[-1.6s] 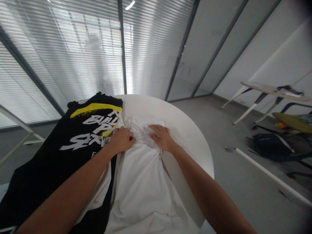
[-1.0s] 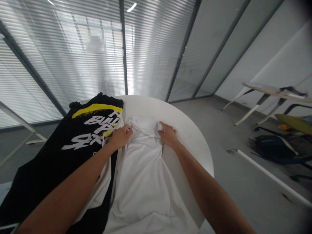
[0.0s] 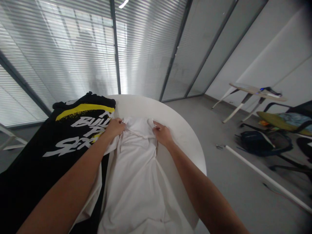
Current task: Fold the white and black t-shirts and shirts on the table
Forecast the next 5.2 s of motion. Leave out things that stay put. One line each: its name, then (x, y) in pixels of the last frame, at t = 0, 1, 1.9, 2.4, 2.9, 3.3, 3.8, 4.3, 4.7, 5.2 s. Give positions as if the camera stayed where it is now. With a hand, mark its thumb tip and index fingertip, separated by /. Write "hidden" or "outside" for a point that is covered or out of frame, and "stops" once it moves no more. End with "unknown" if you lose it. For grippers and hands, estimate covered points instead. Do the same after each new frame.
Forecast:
white t-shirt: (136, 175) (136, 174) (137, 168) (137, 169) (136, 167) (137, 161) (139, 154) (140, 154) (140, 154) (137, 143)
left hand: (124, 125)/(124, 125) (118, 125)/(118, 118) (118, 124)/(123, 123) (123, 124)/(123, 124) (128, 123)/(129, 118) (125, 122)/(124, 118) (128, 121)/(126, 113) (126, 125)/(122, 120) (127, 132)/(126, 121) (130, 128)/(128, 117)
right hand: (156, 128)/(153, 122) (154, 128)/(154, 119) (157, 129)/(155, 121) (158, 127)/(156, 123) (154, 131)/(149, 123) (156, 129)/(157, 123) (150, 130)/(154, 117) (155, 131)/(158, 123) (154, 130)/(155, 121) (151, 133)/(151, 124)

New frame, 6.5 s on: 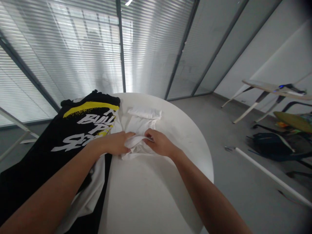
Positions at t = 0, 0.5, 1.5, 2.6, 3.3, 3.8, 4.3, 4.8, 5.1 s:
left hand: (130, 151)/(134, 136) (127, 127)/(131, 125) (131, 134)/(132, 139) (128, 152)/(132, 148) (117, 157)/(125, 155) (129, 158)/(129, 153) (123, 142)/(127, 148) (124, 146)/(130, 151) (126, 154)/(129, 162)
right hand: (145, 140)/(145, 138) (143, 147)/(141, 131) (164, 138)/(157, 132) (166, 135)/(162, 130) (167, 146)/(159, 140) (166, 151)/(159, 143) (167, 145)/(164, 141) (171, 146)/(167, 143) (172, 142)/(172, 140)

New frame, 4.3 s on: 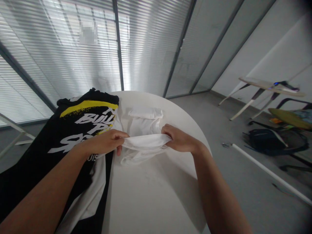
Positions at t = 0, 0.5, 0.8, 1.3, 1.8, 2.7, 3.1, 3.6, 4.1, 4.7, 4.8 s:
white t-shirt: (143, 135) (144, 135) (144, 134) (143, 133) (142, 136) (141, 151) (141, 155) (141, 156) stops
left hand: (124, 142)/(128, 148) (125, 146)/(131, 150) (127, 154)/(131, 162) (124, 155)/(132, 160) (134, 136)/(138, 135) (135, 135)/(137, 132) (131, 131)/(131, 132) (121, 123)/(119, 118) (123, 128)/(123, 116) (122, 128)/(118, 115) (123, 128)/(118, 116)
right hand: (168, 143)/(165, 140) (173, 144)/(169, 142) (173, 140)/(174, 139) (169, 148)/(171, 148) (168, 173)/(160, 166) (156, 132)/(153, 129) (162, 135)/(158, 134) (156, 121)/(155, 118) (154, 120)/(155, 117) (155, 121)/(157, 114) (155, 122)/(157, 114)

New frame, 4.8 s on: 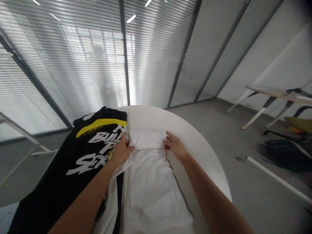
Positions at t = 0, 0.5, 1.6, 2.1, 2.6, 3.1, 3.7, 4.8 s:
white t-shirt: (152, 179) (151, 170) (154, 174) (154, 173) (153, 170) (152, 163) (152, 159) (149, 149)
left hand: (132, 146)/(127, 133) (129, 145)/(131, 139) (134, 149)/(139, 143) (134, 142)/(134, 146) (139, 147)/(134, 141) (135, 145)/(135, 136) (139, 146)/(135, 134) (133, 146)/(134, 140)
right hand: (163, 141)/(164, 131) (165, 140)/(163, 135) (164, 141)/(164, 142) (168, 137)/(166, 134) (166, 138)/(167, 138) (166, 137)/(164, 138) (167, 141)/(164, 132) (170, 142)/(168, 141)

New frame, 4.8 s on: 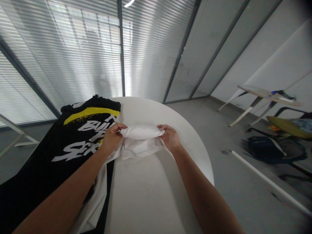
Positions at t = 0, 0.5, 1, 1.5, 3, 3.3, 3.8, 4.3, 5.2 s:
left hand: (125, 135)/(127, 129) (129, 132)/(129, 129) (121, 129)/(125, 128) (131, 138)/(133, 131) (125, 129)/(124, 133) (121, 127)/(122, 131) (130, 141)/(131, 132) (131, 137)/(127, 141) (126, 130)/(125, 133)
right hand: (163, 132)/(161, 131) (160, 127)/(159, 126) (161, 127)/(160, 127) (162, 128)/(161, 128) (158, 129)/(156, 135) (162, 126)/(160, 130) (158, 130)/(157, 127) (159, 132)/(160, 136) (164, 127)/(161, 133)

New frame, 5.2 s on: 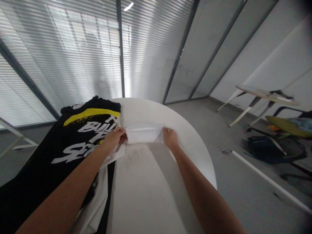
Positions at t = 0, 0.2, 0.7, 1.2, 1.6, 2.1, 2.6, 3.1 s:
white t-shirt: (144, 133) (144, 135) (143, 137) (144, 138) (144, 137) (144, 137) (185, 130) (187, 131)
left hand: (126, 131)/(125, 134) (126, 134)/(125, 136) (125, 132)/(125, 139) (133, 134)/(125, 146) (130, 133)/(124, 143) (122, 136)/(120, 138) stops
right hand: (164, 128)/(161, 133) (164, 132)/(163, 135) (161, 129)/(159, 131) (161, 128)/(162, 134) (164, 127)/(166, 131) (145, 140)/(141, 132) (176, 129)/(178, 123) (176, 131)/(176, 124)

